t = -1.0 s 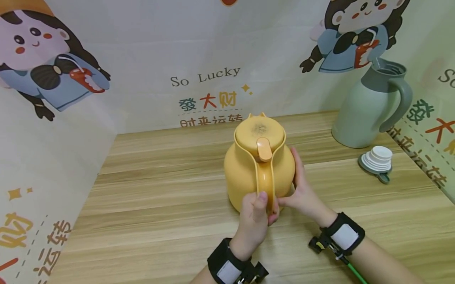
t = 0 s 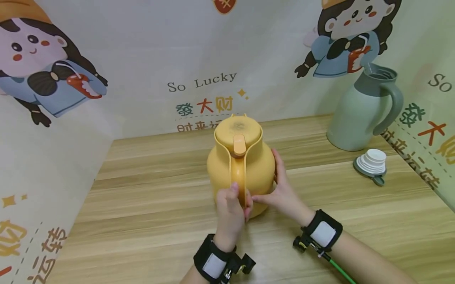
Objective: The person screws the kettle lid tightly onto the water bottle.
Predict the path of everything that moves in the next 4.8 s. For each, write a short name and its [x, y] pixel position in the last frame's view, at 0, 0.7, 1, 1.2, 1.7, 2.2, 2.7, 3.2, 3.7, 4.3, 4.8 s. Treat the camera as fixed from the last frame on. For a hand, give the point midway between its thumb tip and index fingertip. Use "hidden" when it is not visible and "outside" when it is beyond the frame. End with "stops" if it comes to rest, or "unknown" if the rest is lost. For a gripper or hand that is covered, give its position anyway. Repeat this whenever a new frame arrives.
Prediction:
yellow thermos kettle: [240, 164] [198, 150] [184, 147] [178, 147] [159, 149] [160, 149] [156, 147] [154, 143] stops
left hand: [236, 193] [185, 175] [170, 172] [164, 170] [144, 170] [145, 168] [141, 164] [139, 159] stops
right hand: [254, 170] [215, 155] [200, 153] [195, 152] [177, 153] [176, 153] [173, 151] [170, 147] [169, 147] [169, 147] [181, 146]

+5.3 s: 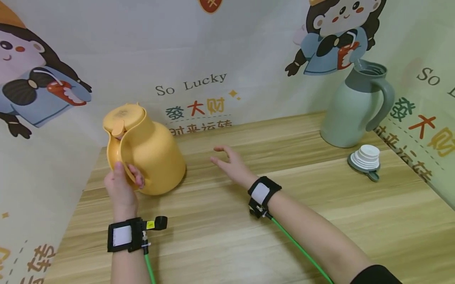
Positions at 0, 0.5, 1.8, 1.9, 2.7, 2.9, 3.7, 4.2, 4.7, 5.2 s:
gray-green thermos kettle: [353, 106] [353, 106] [355, 105] [355, 105] [348, 108] [340, 109] [309, 131] [292, 157] [276, 174] [272, 180]
left hand: [131, 165] [124, 160] [260, 182] [260, 182] [255, 182] [255, 182] [256, 175] [256, 173] [255, 177] [250, 179]
right hand: [208, 152] [261, 149] [364, 95] [364, 93] [358, 95] [354, 94] [329, 119] [317, 150] [299, 178] [288, 186]

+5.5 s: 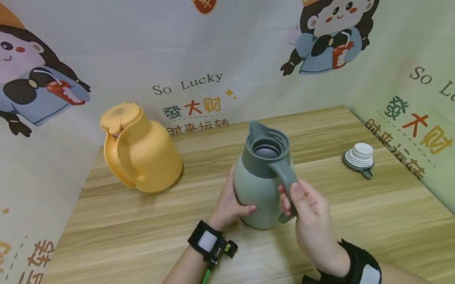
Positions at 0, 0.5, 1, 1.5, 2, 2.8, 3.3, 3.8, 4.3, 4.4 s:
right hand: [277, 183] [271, 187] [267, 193] [264, 193] [307, 173] [357, 157] [343, 160] stops

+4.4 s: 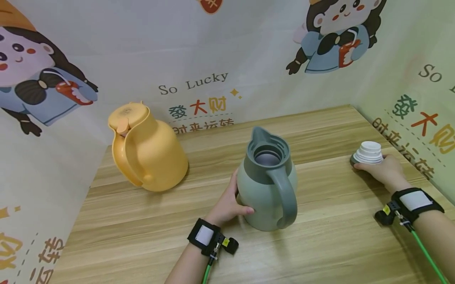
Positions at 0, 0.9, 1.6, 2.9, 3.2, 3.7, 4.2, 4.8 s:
gray lid with white stopper: [367, 155] [330, 121] [277, 134] [269, 142] [270, 141] [270, 141] [269, 141] [266, 145]
left hand: [243, 181] [242, 181] [243, 180] [249, 189] [269, 199] [284, 204] [284, 206] [282, 208]
right hand: [350, 160] [319, 126] [282, 125] [270, 138] [270, 138] [271, 140] [266, 144] [275, 150]

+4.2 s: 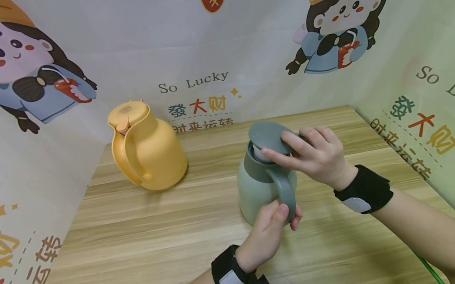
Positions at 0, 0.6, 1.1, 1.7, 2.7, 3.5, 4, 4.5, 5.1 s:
right hand: [267, 143] [276, 149] [286, 114] [263, 128] [265, 144] [266, 145] [258, 137] stops

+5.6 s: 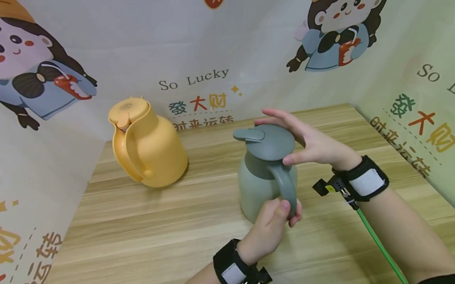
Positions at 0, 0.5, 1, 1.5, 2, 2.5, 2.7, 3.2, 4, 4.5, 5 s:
right hand: [264, 135] [261, 139] [266, 146] [273, 157] [270, 133] [267, 140] [267, 144] [272, 166] [276, 138] [269, 136] [269, 140]

